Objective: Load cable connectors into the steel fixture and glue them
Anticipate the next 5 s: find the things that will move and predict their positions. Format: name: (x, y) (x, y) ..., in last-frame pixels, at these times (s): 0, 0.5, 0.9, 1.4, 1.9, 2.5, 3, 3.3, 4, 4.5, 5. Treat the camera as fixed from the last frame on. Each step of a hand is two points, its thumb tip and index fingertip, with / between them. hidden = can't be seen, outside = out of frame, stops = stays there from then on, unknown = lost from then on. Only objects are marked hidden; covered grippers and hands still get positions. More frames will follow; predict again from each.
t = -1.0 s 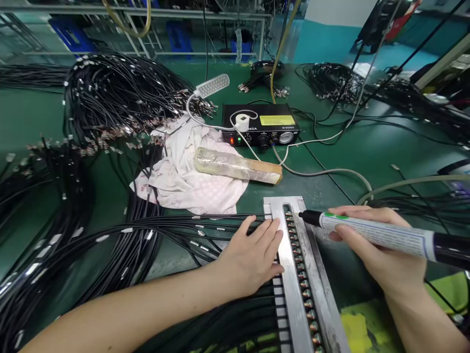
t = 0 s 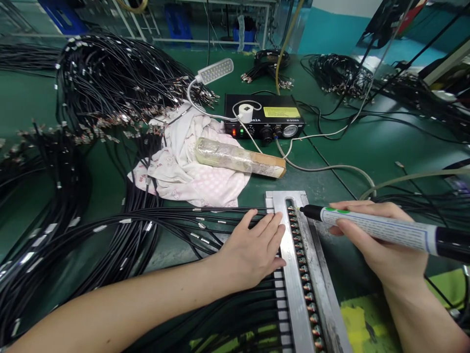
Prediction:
glue dispenser syringe with white label and black tip: (383, 229) (382, 228) (381, 228) (381, 230) (381, 231) (391, 237) (386, 235) (387, 237) (384, 236) (386, 238) (390, 240)
right hand: (336, 220)/(354, 217) (335, 221)/(353, 217) (335, 221)/(351, 216) (337, 221)/(354, 218) (336, 223)/(354, 219) (344, 229)/(362, 225) (339, 226)/(356, 223) (340, 228)/(356, 224) (336, 226)/(353, 222) (338, 230)/(356, 224) (344, 232)/(361, 227)

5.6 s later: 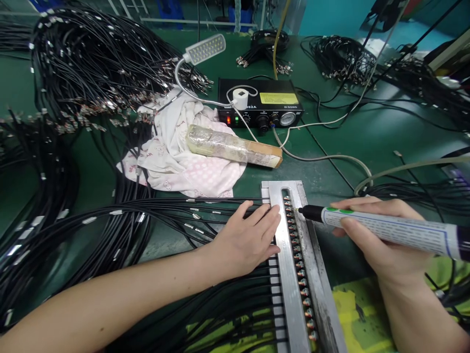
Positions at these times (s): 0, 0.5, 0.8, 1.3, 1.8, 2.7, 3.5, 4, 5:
glue dispenser syringe with white label and black tip: (388, 228) (385, 228) (388, 229) (388, 230) (440, 248) (395, 242) (397, 247) (417, 260) (403, 255)
right hand: (337, 219)/(355, 216) (336, 218)/(353, 216) (337, 220)/(355, 218) (338, 222)/(356, 218) (389, 235)/(418, 232) (342, 231)/(364, 226) (344, 235)/(366, 231) (367, 243)/(393, 241) (349, 240)/(369, 238)

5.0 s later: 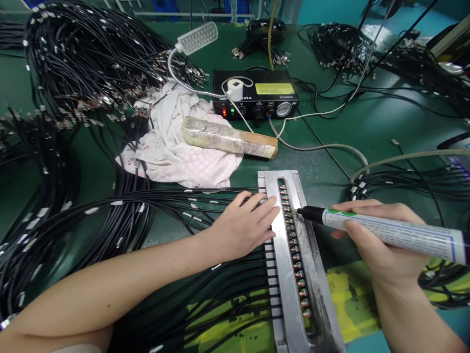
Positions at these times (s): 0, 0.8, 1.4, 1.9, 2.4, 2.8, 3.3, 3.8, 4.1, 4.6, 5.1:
glue dispenser syringe with white label and black tip: (390, 231) (391, 234) (406, 245) (396, 240) (398, 242) (398, 243) (428, 251) (412, 250) (407, 249) stops
left hand: (276, 232)/(278, 210) (276, 232)/(277, 210) (275, 232)/(278, 211) (274, 232)/(277, 211) (274, 232)/(278, 211) (275, 231)/(277, 210) (274, 232)/(278, 210) (289, 296)/(283, 247) (288, 286)/(283, 247) (286, 285)/(282, 247) unknown
right hand: (340, 222)/(358, 217) (341, 225)/(358, 220) (354, 232)/(378, 226) (342, 227)/(360, 225) (345, 231)/(364, 226) (346, 232)/(366, 227) (363, 234)/(388, 235) (351, 234)/(376, 239) (349, 233)/(372, 237) stops

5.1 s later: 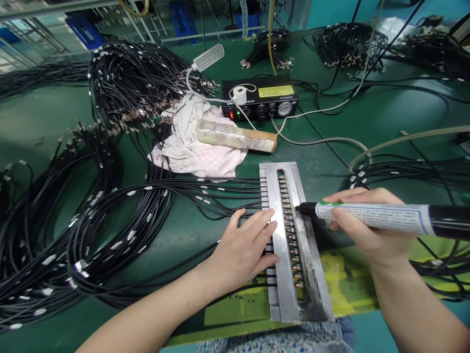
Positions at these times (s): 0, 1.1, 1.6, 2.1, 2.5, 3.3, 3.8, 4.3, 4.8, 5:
glue dispenser syringe with white label and black tip: (375, 216) (380, 222) (378, 222) (378, 223) (386, 226) (381, 227) (381, 228) (387, 231) (384, 234) (384, 234)
right hand: (329, 209)/(346, 207) (332, 215)/(349, 212) (330, 216)/(348, 213) (332, 215)/(347, 213) (337, 217)/(355, 214) (332, 218)/(349, 216) (333, 222)/(349, 217) (336, 221)/(351, 219) (334, 224)/(349, 221) (334, 225)/(349, 222)

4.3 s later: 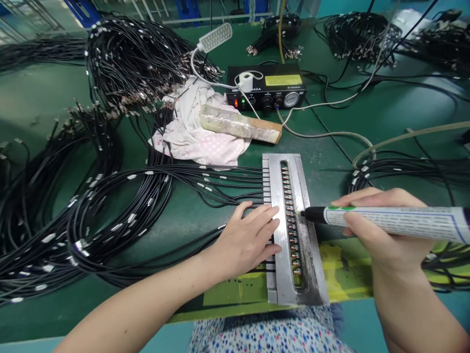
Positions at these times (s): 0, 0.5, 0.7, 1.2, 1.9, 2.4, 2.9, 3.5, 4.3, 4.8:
glue dispenser syringe with white label and black tip: (392, 220) (390, 222) (389, 222) (389, 223) (391, 223) (416, 233) (404, 247) (398, 242) stops
right hand: (340, 210)/(357, 207) (338, 213)/(355, 210) (338, 214)/(355, 210) (339, 214)/(354, 215) (341, 214)/(357, 214) (374, 223)/(402, 218) (350, 231)/(372, 229) (345, 227)/(365, 226) stops

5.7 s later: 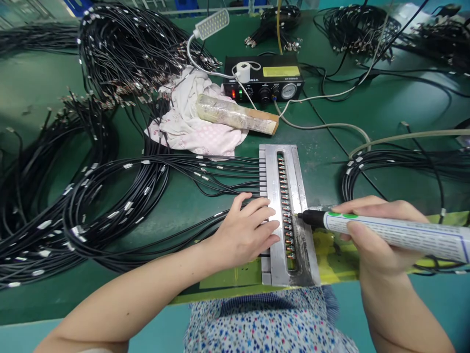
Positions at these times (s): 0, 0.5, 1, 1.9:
left hand: (277, 234)/(278, 226) (277, 234)/(277, 227) (277, 234)/(278, 227) (285, 253)/(274, 247)

